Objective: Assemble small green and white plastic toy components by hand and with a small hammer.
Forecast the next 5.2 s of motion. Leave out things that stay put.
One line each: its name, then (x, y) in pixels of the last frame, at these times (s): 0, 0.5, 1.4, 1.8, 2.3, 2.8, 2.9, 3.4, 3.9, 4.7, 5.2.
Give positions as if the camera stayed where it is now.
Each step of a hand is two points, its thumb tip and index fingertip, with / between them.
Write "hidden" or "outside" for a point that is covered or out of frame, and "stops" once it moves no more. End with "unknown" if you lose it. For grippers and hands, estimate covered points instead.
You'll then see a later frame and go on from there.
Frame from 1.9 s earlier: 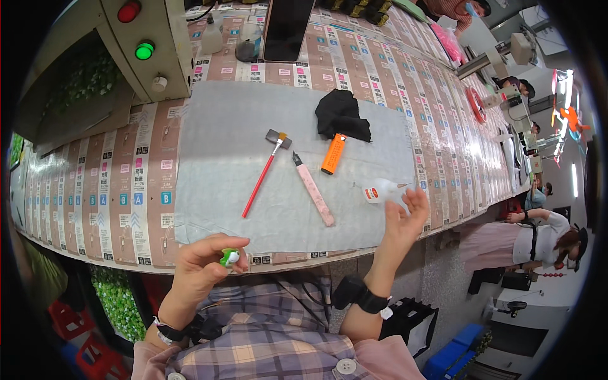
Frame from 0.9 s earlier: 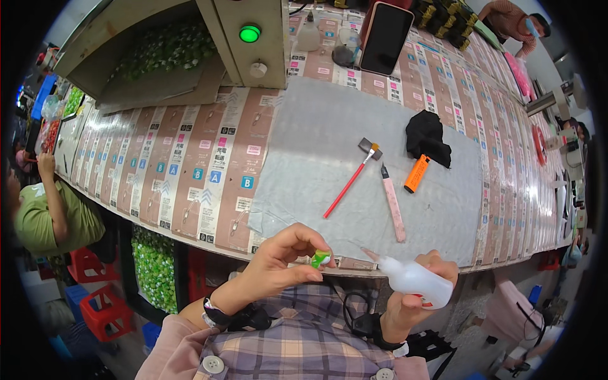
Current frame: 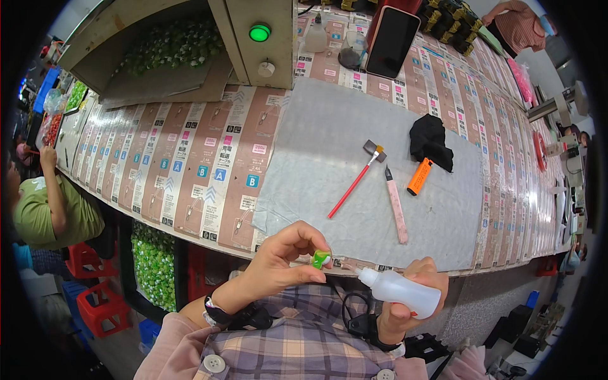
small green and white plastic toy: (321, 258) (321, 259) (320, 259) (320, 259) (322, 258) (328, 267) (332, 266) (332, 266) (331, 271) (332, 274) (328, 279)
white glue bottle with red label: (403, 291) (435, 268) (469, 238) (454, 219) (448, 220) stops
left hand: (323, 284)/(322, 248) (323, 285)/(319, 248) (323, 282)/(321, 249) (322, 281)/(323, 250) (315, 257)/(333, 254) (320, 267)/(339, 270) (322, 264)/(342, 266) (322, 264)/(341, 261) (321, 262)/(334, 266) (322, 264)/(333, 269) (319, 325)/(364, 232)

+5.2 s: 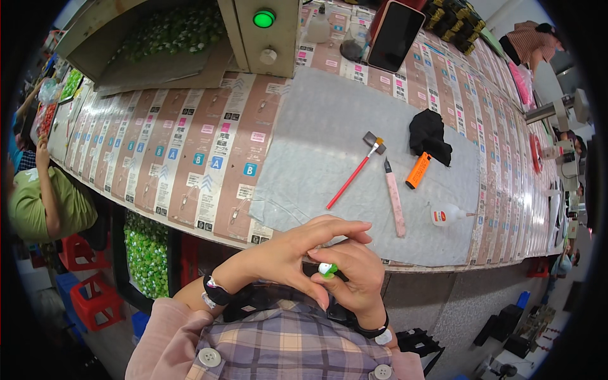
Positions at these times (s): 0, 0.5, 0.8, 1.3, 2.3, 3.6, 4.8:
small green and white plastic toy: (328, 271) (320, 268) (324, 269) (325, 270) (320, 261) (318, 253) (325, 234)
left hand: (318, 318)/(365, 223) (329, 303)/(365, 252) (335, 303)/(367, 250) (338, 302)/(366, 252) (334, 291)/(356, 250) (341, 293)/(364, 279) (339, 302)/(357, 289)
right hand: (307, 277)/(315, 253) (306, 268)/(309, 252) (304, 272)/(310, 253) (304, 275)/(311, 253) (308, 265)/(308, 248) (310, 266)/(311, 252) (319, 240)/(330, 241)

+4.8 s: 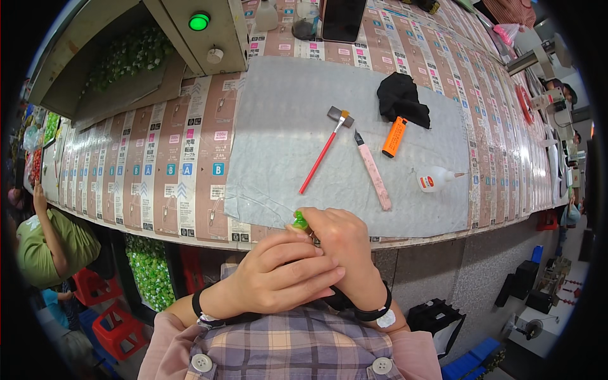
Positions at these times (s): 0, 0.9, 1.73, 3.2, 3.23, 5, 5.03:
small green and white plastic toy: (300, 220) (305, 212) (302, 215) (305, 207) (305, 207) hidden hidden
left hand: (326, 290)/(340, 274) (320, 269)/(336, 268) (323, 279)/(338, 270) (331, 254)/(328, 250) (330, 254)/(327, 248) (329, 254)/(324, 244) (329, 254)/(323, 243)
right hand: (295, 228)/(307, 227) (299, 217)/(312, 217) (296, 218)/(308, 214) (293, 211)/(305, 198) (292, 211)/(305, 198) unknown

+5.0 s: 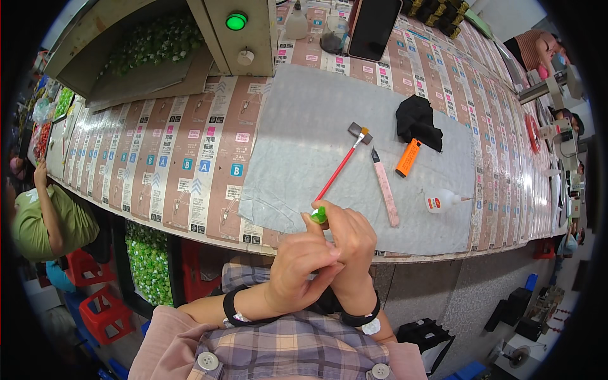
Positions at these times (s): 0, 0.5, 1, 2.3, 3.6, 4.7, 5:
left hand: (339, 263)/(338, 252) (338, 262)/(340, 251) (339, 264)/(344, 253) (330, 254)/(331, 247) (327, 262)/(325, 256) (338, 297)/(352, 264) (292, 278)/(299, 238)

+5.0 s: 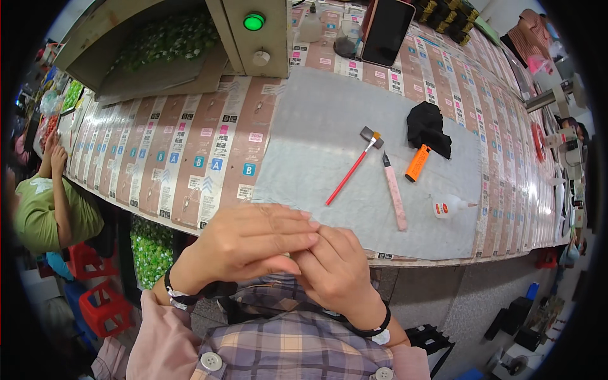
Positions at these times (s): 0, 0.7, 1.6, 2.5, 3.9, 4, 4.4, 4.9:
small green and white plastic toy: hidden (289, 267) (285, 269) (282, 277) (286, 279) stops
left hand: (304, 278)/(312, 239) (304, 254)/(314, 235) (299, 262)/(301, 250) (298, 271)/(300, 260) (300, 268)/(299, 259) (302, 268)/(302, 259) (298, 273)/(299, 261) (303, 268)/(303, 257)
right hand: (295, 260)/(298, 247) (291, 265)/(294, 255) (295, 270)/(294, 261) (294, 279)/(289, 266) (295, 279)/(296, 271) stops

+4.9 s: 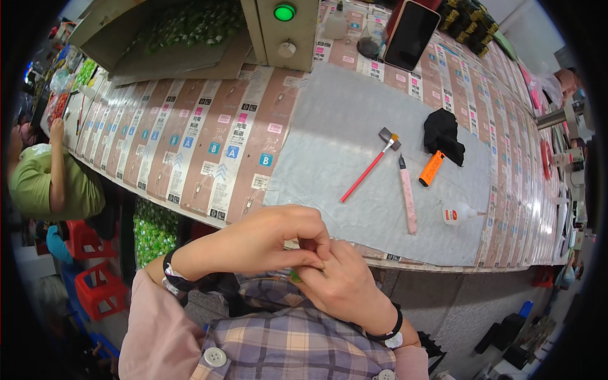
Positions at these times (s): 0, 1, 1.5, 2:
small green and white plastic toy: (295, 276) (302, 288) (303, 284) hidden
left hand: (316, 262)/(317, 252) (322, 263)/(334, 247) (312, 262)/(320, 248) (243, 285)/(246, 270)
right hand: (303, 276)/(307, 267) (297, 298)/(298, 284) (303, 305)/(299, 296) (255, 307)/(260, 306)

